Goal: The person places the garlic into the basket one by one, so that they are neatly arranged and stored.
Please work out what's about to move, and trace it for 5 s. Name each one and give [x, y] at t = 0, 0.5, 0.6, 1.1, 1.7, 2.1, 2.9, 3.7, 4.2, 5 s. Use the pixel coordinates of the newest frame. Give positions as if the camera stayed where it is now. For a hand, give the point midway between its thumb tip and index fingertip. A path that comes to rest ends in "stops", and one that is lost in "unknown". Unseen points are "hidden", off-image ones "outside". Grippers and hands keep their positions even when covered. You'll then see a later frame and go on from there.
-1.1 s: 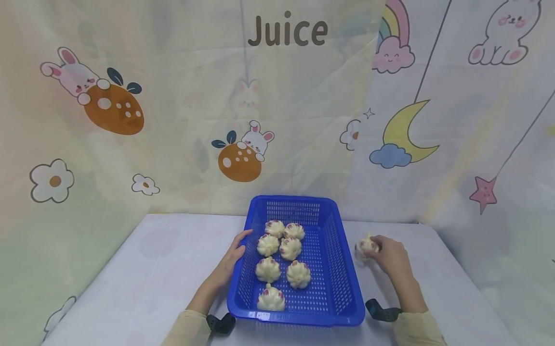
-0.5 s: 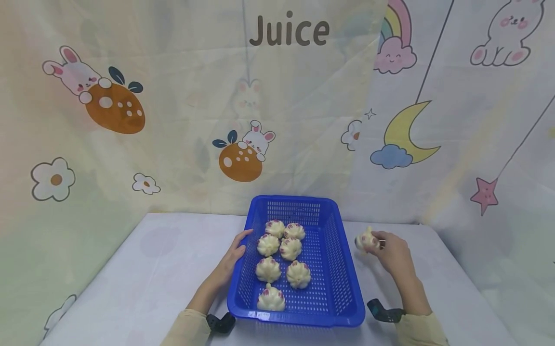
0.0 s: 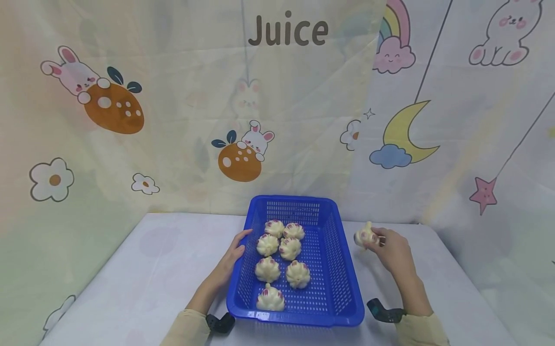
white garlic bulb with purple marks: [367, 236] [365, 234] [366, 232] [363, 230] [353, 229] [344, 234] [327, 251] [318, 271] [315, 282] [315, 290]
right hand: [374, 240] [373, 236] [373, 235] [371, 231] [363, 232] [351, 235] [333, 252] [322, 271] [318, 280] [315, 289]

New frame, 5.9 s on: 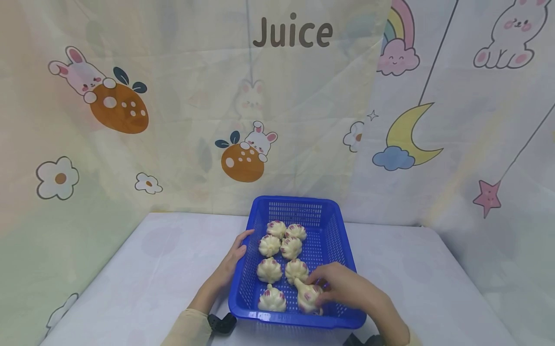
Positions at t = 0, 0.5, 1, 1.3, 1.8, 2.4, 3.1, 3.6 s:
white garlic bulb with purple marks: [310, 297] [307, 301] [304, 301] stops
right hand: [312, 298] [310, 304] [308, 306] [306, 306] [305, 306] [301, 306] [300, 298] unknown

